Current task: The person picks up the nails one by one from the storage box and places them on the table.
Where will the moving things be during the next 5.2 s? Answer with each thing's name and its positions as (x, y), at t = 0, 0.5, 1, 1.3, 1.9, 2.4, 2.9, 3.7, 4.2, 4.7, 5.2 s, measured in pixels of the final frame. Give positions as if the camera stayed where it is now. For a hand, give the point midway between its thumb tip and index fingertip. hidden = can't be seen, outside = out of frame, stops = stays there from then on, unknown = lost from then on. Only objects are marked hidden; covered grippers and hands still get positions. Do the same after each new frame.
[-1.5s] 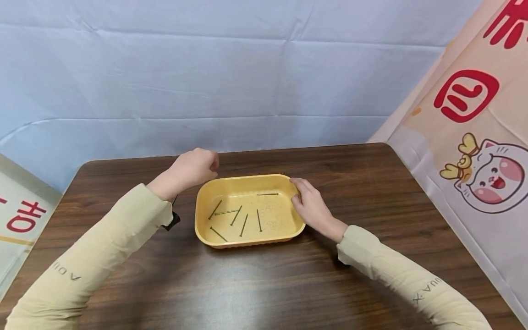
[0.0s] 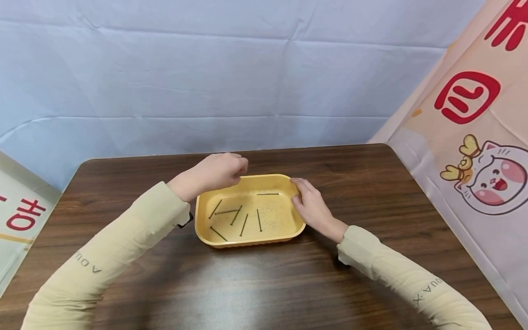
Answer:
left hand: (245, 176) (256, 182) (265, 189) (268, 192) (273, 196) (275, 205) (276, 212) (271, 216) stops

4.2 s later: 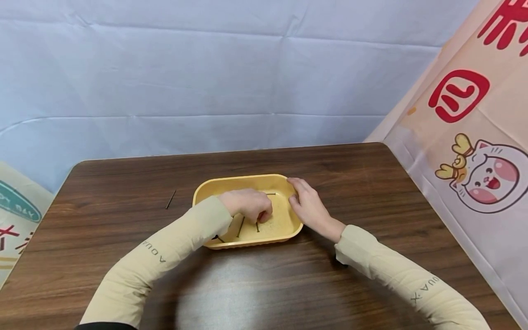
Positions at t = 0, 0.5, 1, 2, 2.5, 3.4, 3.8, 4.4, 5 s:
thin dark metal nail: (257, 225) (261, 227) (264, 225) (264, 215) (265, 210) (265, 201) (264, 196) (263, 193) (259, 187)
left hand: (260, 218) (262, 219) (264, 219) (266, 212) (268, 208) (269, 197) (268, 193) (265, 190) (260, 184)

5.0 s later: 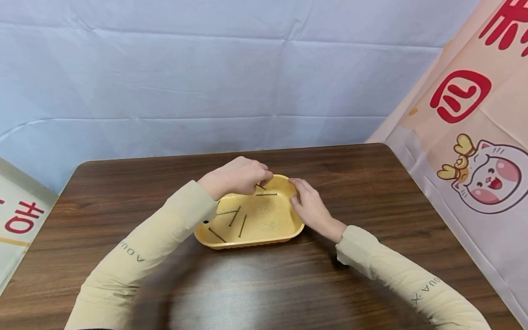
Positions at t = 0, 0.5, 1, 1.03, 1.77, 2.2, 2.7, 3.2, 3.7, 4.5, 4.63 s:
thin dark metal nail: (261, 186) (256, 182) (254, 180) (254, 180) (247, 177) (240, 174) (228, 172) (220, 174) (211, 175) (201, 179) (200, 179)
left hand: (262, 183) (257, 179) (253, 178) (253, 178) (244, 174) (235, 172) (228, 172) (223, 174) (213, 177) (203, 180) (202, 180)

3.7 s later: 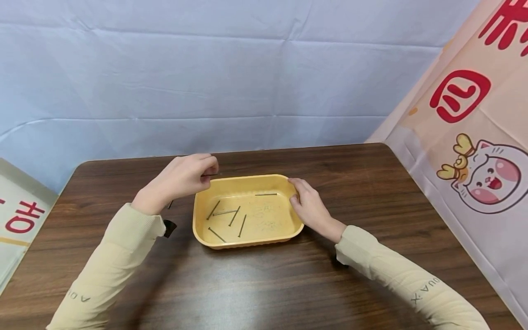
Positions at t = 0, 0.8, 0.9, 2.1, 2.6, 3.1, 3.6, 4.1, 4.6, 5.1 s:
thin dark metal nail: (210, 175) (200, 179) (199, 179) (188, 183) (184, 192) (183, 199) (184, 205) (182, 211) (182, 215) (180, 216)
left hand: (213, 176) (203, 180) (202, 180) (192, 187) (189, 194) (188, 200) (187, 206) (185, 212) stops

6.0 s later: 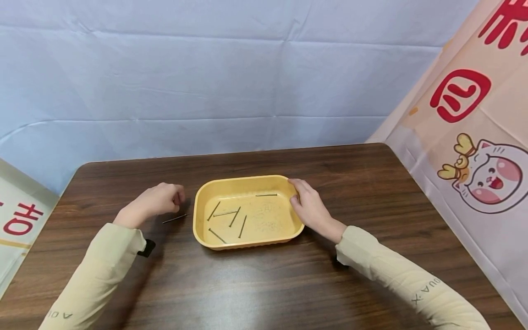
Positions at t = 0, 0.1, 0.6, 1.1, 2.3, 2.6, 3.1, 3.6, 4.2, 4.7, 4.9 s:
left hand: (186, 205) (187, 203) (190, 199) (193, 197) (203, 191) (207, 188) (214, 187) (223, 186) (231, 185) (236, 183) (239, 184)

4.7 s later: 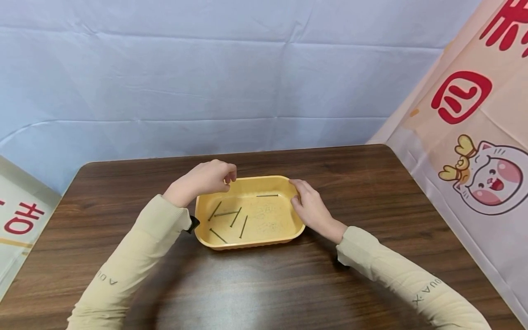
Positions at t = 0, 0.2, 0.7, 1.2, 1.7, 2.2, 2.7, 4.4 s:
left hand: (238, 183) (240, 184) (246, 188) (248, 192) (248, 195) (242, 197) (239, 198) (243, 208)

